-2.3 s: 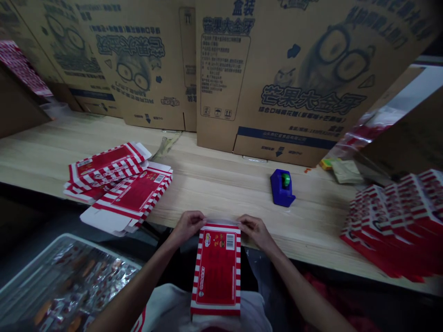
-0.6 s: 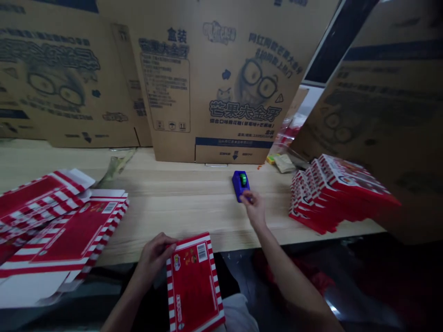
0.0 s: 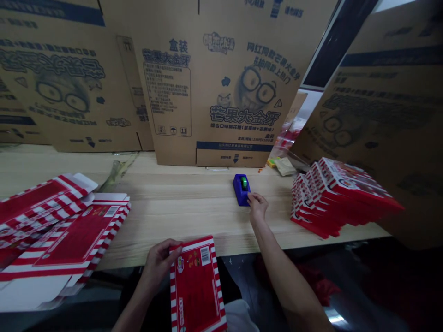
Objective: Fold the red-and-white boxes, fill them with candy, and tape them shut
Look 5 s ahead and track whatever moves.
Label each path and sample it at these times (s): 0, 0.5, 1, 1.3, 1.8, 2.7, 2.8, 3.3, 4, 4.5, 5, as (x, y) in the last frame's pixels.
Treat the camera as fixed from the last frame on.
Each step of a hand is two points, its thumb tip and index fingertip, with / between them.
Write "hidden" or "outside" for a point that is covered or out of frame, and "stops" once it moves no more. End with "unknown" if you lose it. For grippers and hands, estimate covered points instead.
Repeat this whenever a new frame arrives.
red-and-white striped box: (197, 287) (197, 295) (200, 299) (198, 301) (150, 231) (11, 201) stops
red-and-white striped box: (73, 240) (73, 240) (73, 240) (73, 240) (72, 241) (69, 244) (70, 243) (123, 237) (187, 261) (191, 282) (192, 285)
left hand: (184, 248)/(182, 248) (186, 248)/(184, 249) (189, 250)/(187, 252) (188, 255)/(188, 252) (100, 243)/(99, 237) (107, 239)/(68, 225) (109, 239)/(72, 223) (131, 263)/(116, 222) (177, 251)/(179, 244) (174, 247)/(173, 231) (177, 241)/(176, 234)

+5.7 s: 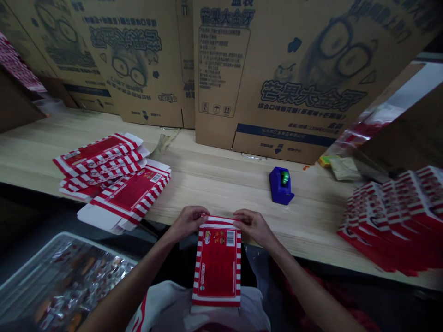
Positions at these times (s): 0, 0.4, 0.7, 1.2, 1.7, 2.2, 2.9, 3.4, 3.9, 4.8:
red-and-white striped box: (218, 263) (218, 263) (218, 265) (220, 260) (218, 255) (189, 254) (201, 263) (137, 152) (92, 147) (92, 147)
red-and-white striped box: (129, 195) (129, 195) (129, 195) (129, 195) (129, 195) (129, 195) (129, 195) (129, 195) (129, 195) (142, 194)
left hand: (211, 219)/(210, 218) (210, 220)/(208, 222) (209, 223)/(208, 228) (211, 221)/(212, 222) (212, 216)/(209, 212) (214, 219)/(216, 216) (218, 225)/(222, 215) (82, 158)/(73, 159) (75, 167)/(51, 171) (151, 212)/(138, 175)
right hand: (234, 222)/(233, 217) (236, 221)/(236, 224) (239, 225)/(236, 223) (290, 186)/(288, 190) (289, 200)/(287, 205) (239, 220)/(243, 222) (232, 227)/(231, 227) (237, 210)/(236, 206) (230, 214)/(230, 212) (214, 219)/(214, 220)

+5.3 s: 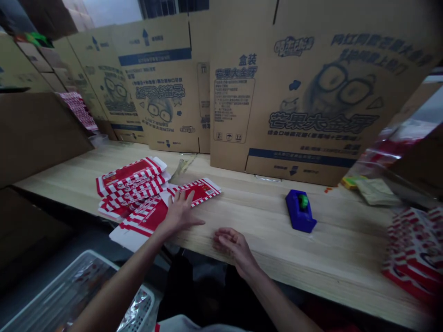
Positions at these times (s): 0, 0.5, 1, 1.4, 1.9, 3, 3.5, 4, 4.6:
red-and-white striped box: (190, 195) (192, 194) (214, 201) (220, 230) (230, 231) (241, 261) (241, 290) (240, 297) (239, 301)
left hand: (204, 222)/(194, 192) (207, 206)/(200, 184) (220, 217)/(221, 176) (220, 256)/(229, 207) (230, 248)/(221, 203) (227, 251)/(229, 238) (227, 248)/(227, 239) (228, 245)/(228, 239) (228, 250)/(229, 254)
right hand: (219, 237)/(220, 232) (224, 244)/(225, 246) (236, 220)/(234, 212) (257, 218)/(254, 224) (248, 247)/(242, 222) (256, 245)/(251, 237) (260, 250)/(256, 244) (257, 252)/(256, 249) (259, 255)/(252, 256)

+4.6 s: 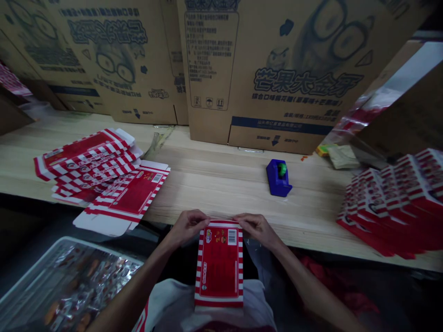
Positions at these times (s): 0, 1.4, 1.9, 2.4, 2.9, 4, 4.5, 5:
red-and-white striped box: (219, 263) (220, 261) (225, 258) (225, 254) (197, 244) (215, 247) (125, 142) (64, 139)
left hand: (208, 221)/(210, 224) (208, 220)/(208, 220) (211, 221)/(208, 219) (213, 217)/(211, 210) (214, 199)/(212, 195) (217, 221)/(222, 211) (73, 159)/(68, 161) (57, 168)/(36, 174)
right hand: (238, 222)/(233, 222) (237, 223)/(236, 217) (293, 184)/(291, 185) unknown

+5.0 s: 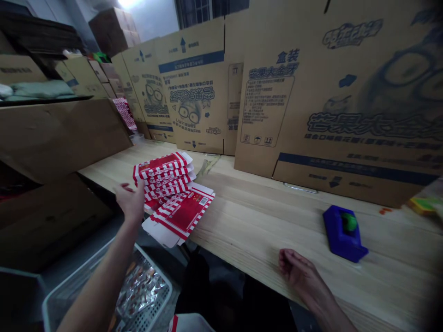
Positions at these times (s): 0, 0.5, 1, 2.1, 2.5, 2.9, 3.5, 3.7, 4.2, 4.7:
red-and-white striped box: (181, 214) (183, 212) (181, 210) (182, 212) (236, 236) (259, 258) (266, 253) (266, 277) (264, 307) (262, 318)
left hand: (148, 182)/(137, 184) (191, 197)/(186, 192) (203, 215)/(188, 192) (195, 215)/(187, 190) (234, 257)/(227, 203) (251, 250)/(241, 223) (249, 254)/(249, 259) (248, 243)/(245, 225) (249, 256)/(248, 239) (250, 253)/(247, 243)
right hand: (283, 252)/(283, 252) (275, 260)/(275, 261) (276, 260)/(276, 261) (277, 262)/(276, 265) (249, 260)/(247, 233) (272, 263)/(267, 255) (286, 250)/(281, 243) (285, 271)/(279, 262) (289, 270)/(287, 254) (286, 269)/(283, 258)

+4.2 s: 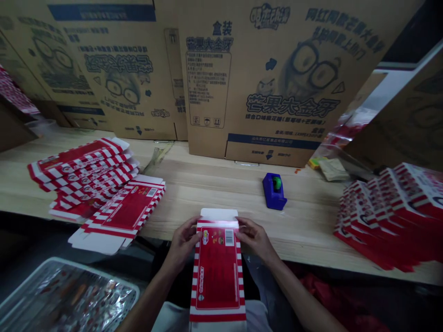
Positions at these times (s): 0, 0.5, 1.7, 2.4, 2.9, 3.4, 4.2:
red-and-white striped box: (218, 268) (218, 277) (217, 282) (218, 277) (221, 277) (221, 281) (223, 283)
left hand: (203, 232)/(203, 217) (205, 228)/(203, 221) (207, 232)/(205, 233) (207, 235)/(206, 241) (211, 235)/(209, 240) (218, 239)/(214, 236) (221, 240)/(219, 237)
right hand: (238, 232)/(236, 219) (235, 231)/(234, 223) (231, 231)/(231, 231) (260, 214)/(257, 209) (281, 192)/(278, 196) (282, 207)/(281, 212) (223, 241)/(223, 229)

